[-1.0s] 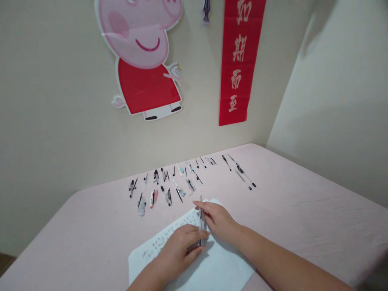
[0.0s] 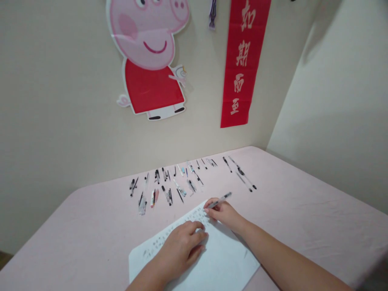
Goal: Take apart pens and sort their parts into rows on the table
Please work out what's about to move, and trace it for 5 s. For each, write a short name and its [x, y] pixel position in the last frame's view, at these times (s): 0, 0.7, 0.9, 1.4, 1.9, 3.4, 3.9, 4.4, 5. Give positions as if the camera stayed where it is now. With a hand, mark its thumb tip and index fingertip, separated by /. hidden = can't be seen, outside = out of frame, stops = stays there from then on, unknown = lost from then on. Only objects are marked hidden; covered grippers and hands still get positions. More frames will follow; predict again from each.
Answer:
clear grey gel pen: [219, 201] [221, 204] [221, 205] [220, 206] [220, 205] [220, 205] [226, 195] [236, 192] [229, 193]
left hand: [201, 246]/[209, 239] [202, 253]/[209, 232] [204, 254]/[209, 230] stops
right hand: [204, 209]/[206, 209] [213, 215]/[212, 216] [214, 215]/[212, 217] [213, 216]/[211, 218] [214, 217]/[212, 218] [216, 217]/[214, 218] [214, 206]/[215, 207] [221, 191]/[219, 189] [222, 190]/[223, 189]

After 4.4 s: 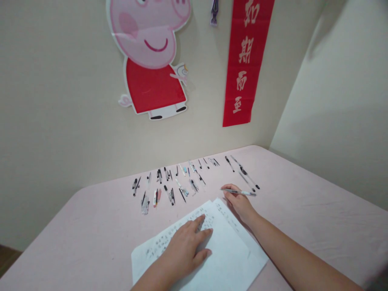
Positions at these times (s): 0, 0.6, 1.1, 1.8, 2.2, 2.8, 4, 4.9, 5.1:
clear grey gel pen: [238, 192] [232, 193] [232, 181] [239, 181] [240, 181] [239, 180] [239, 177] hidden hidden
left hand: [207, 255]/[212, 231] [207, 256]/[212, 233] [208, 256]/[212, 232] [207, 255]/[212, 232] [207, 255]/[212, 232] [207, 255]/[211, 231] [206, 256]/[211, 231] [210, 258]/[211, 231] [208, 244]/[211, 229]
right hand: [223, 192]/[221, 189] [225, 190]/[225, 189] [231, 187]/[228, 177] [245, 185]/[240, 182] [244, 187]/[243, 183] [244, 188]/[243, 186] [244, 185]/[242, 184] [217, 167]/[214, 163] [212, 164]/[210, 159]

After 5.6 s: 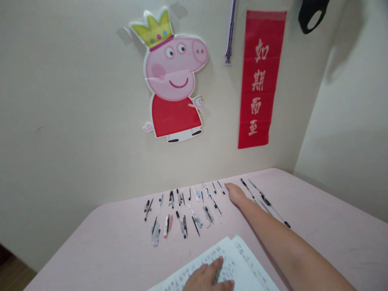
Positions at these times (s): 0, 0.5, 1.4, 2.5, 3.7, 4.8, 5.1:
grey pen grip section: hidden hidden [218, 278] [202, 261] [204, 256] [204, 256] [204, 253]
right hand: [232, 191]/[225, 185] [238, 209]/[229, 201] [228, 211]/[223, 204] [230, 220]/[225, 219] [239, 214]/[237, 217] [215, 238]/[214, 238] [209, 252]/[212, 256]

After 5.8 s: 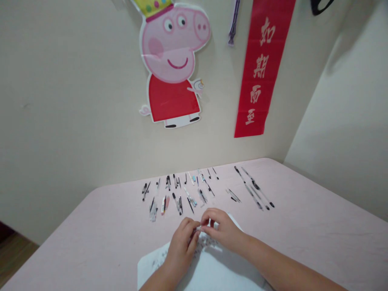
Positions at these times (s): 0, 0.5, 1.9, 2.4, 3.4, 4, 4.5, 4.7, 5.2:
short black pen insert: hidden hidden [207, 216] [200, 224] [196, 227] hidden hidden hidden hidden
left hand: [200, 231]/[205, 229] [199, 230]/[203, 227] [198, 230]/[202, 225] [199, 230]/[203, 226] [199, 230]/[204, 227] [198, 231]/[203, 227] [198, 230]/[202, 226] [198, 230]/[202, 227] [196, 227]/[199, 222]
right hand: [202, 227]/[203, 228] [226, 199]/[223, 201] [208, 213]/[205, 214] [203, 224]/[201, 225] [200, 226]/[201, 225] [241, 193]/[237, 194] [244, 196]/[240, 197] [243, 196]/[240, 196] [243, 196]/[240, 194]

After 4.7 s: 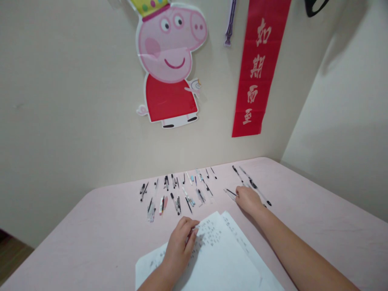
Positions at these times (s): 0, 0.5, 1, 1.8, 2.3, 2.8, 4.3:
black ink refill: [232, 192] [234, 192] [223, 198] [206, 213] [199, 220] stops
right hand: [240, 196]/[237, 195] [241, 195]/[238, 193] [222, 197]/[218, 195] [208, 207]/[204, 211] [201, 221]/[196, 213] [225, 195]/[220, 192] [226, 196]/[222, 197]

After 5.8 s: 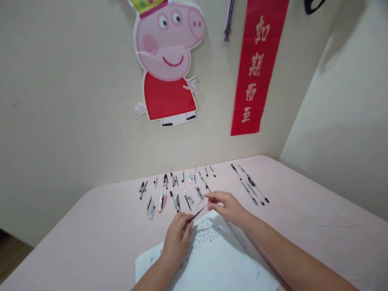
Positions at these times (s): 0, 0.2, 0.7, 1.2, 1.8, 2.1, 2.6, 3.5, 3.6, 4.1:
clear pen barrel: hidden hidden hidden [228, 191] [223, 199] [211, 200] [209, 202] [201, 213] stops
right hand: [210, 204]/[202, 198] [209, 204]/[202, 198] [208, 201]/[203, 197] [232, 194]/[233, 193] [225, 194]/[225, 195] [215, 199]/[216, 199] [215, 200]/[214, 201] [208, 212]/[204, 211] stops

